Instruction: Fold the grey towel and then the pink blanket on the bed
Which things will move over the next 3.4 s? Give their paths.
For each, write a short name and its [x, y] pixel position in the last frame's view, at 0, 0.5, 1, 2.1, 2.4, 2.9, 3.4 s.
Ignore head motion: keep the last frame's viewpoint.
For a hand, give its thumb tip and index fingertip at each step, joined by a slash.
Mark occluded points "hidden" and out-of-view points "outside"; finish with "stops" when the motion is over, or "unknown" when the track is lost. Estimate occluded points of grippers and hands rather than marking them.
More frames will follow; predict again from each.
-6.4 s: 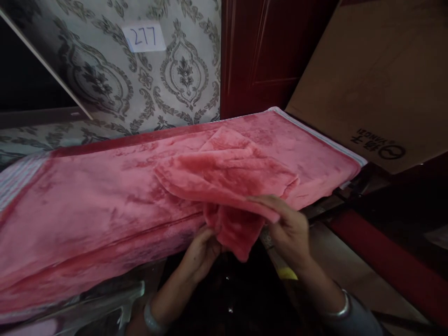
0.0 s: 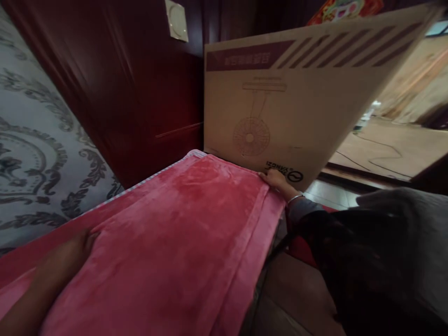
pink fleece blanket: [137, 266] [129, 274] [111, 284] [108, 293] [103, 311] [106, 315] [129, 283]
right hand: [258, 175]/[262, 178] [269, 178]/[267, 174] [269, 179]/[268, 178] [272, 177]/[271, 170] [241, 192]/[241, 183] [219, 183]/[218, 174] [204, 187]/[201, 180]

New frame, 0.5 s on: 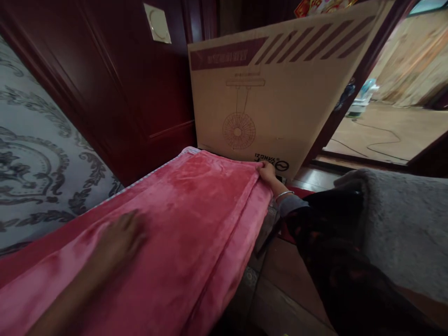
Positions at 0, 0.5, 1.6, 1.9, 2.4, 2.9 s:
pink fleece blanket: [133, 261] [117, 269] [115, 276] [111, 288] [114, 291] [133, 267]
left hand: [142, 233]/[143, 223] [219, 273]/[225, 263] [201, 251]/[200, 228] [193, 256]/[192, 232] [147, 230]/[145, 213] [159, 208]/[153, 200]
right hand: [257, 170]/[256, 166] [257, 170]/[257, 170] [259, 169]/[259, 163] [232, 185]/[232, 176] [210, 177]/[209, 169] [197, 182]/[194, 175]

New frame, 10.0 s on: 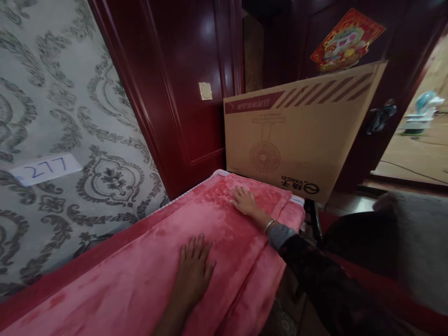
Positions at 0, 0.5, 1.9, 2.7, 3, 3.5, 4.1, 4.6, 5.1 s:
pink fleece blanket: [150, 275] [159, 265] [167, 265] [179, 255] [176, 260] [180, 260] [179, 266] [177, 262] [174, 260]
left hand: [210, 262]/[210, 244] [209, 262]/[210, 244] [204, 214]/[199, 207] [187, 217]/[181, 211] [189, 217]/[182, 212] [189, 216]/[182, 212] [190, 213]/[184, 209] [195, 215]/[192, 211] [201, 248]/[198, 246]
right hand: [231, 202]/[231, 192] [238, 199]/[237, 192] [246, 196]/[246, 189] [207, 206]/[202, 199] [228, 184]/[226, 180] [240, 190]/[238, 185] [270, 197]/[268, 190] [271, 194]/[270, 190] [289, 189]/[286, 188]

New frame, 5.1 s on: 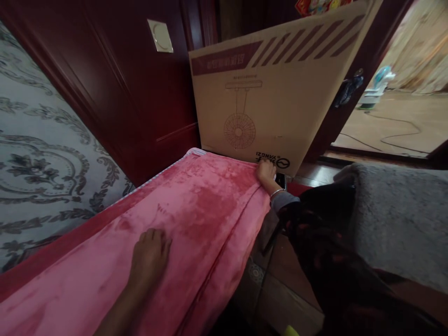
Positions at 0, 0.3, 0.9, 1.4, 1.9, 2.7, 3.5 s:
pink fleece blanket: [137, 257] [140, 248] [144, 247] [139, 252] [155, 230] [168, 222] [157, 248]
left hand: [168, 239]/[166, 236] [156, 236]/[159, 241] [170, 242]/[169, 231] [176, 223]/[181, 218] [224, 176]/[224, 169] [209, 162]/[205, 159] [183, 183]/[181, 176]
right hand: [261, 166]/[259, 166] [257, 154]/[255, 154] [255, 165]/[254, 165] [231, 182]/[238, 173] stops

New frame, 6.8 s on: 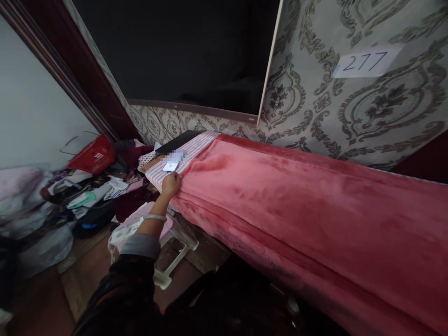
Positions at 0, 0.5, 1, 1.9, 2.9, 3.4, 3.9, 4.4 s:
pink fleece blanket: [305, 205] [307, 206] [312, 209] [310, 205] [301, 201] [293, 203] [296, 202] [303, 208]
left hand: [181, 176]/[180, 180] [179, 176]/[179, 180] [209, 195]/[208, 196] [208, 201]/[213, 194] [200, 202]/[202, 190] [204, 157]/[202, 156] [206, 147]/[206, 148] [219, 140]/[218, 135]

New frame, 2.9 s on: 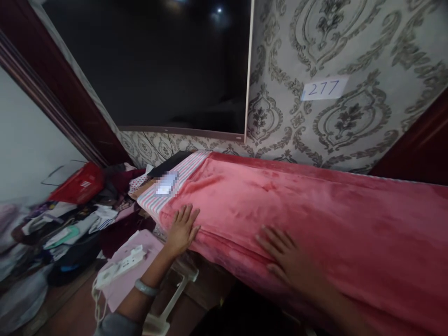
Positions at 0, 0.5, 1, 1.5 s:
left hand: [197, 225]/[199, 212] [198, 177]/[196, 177] [200, 167]/[199, 168] [211, 159]/[210, 154]

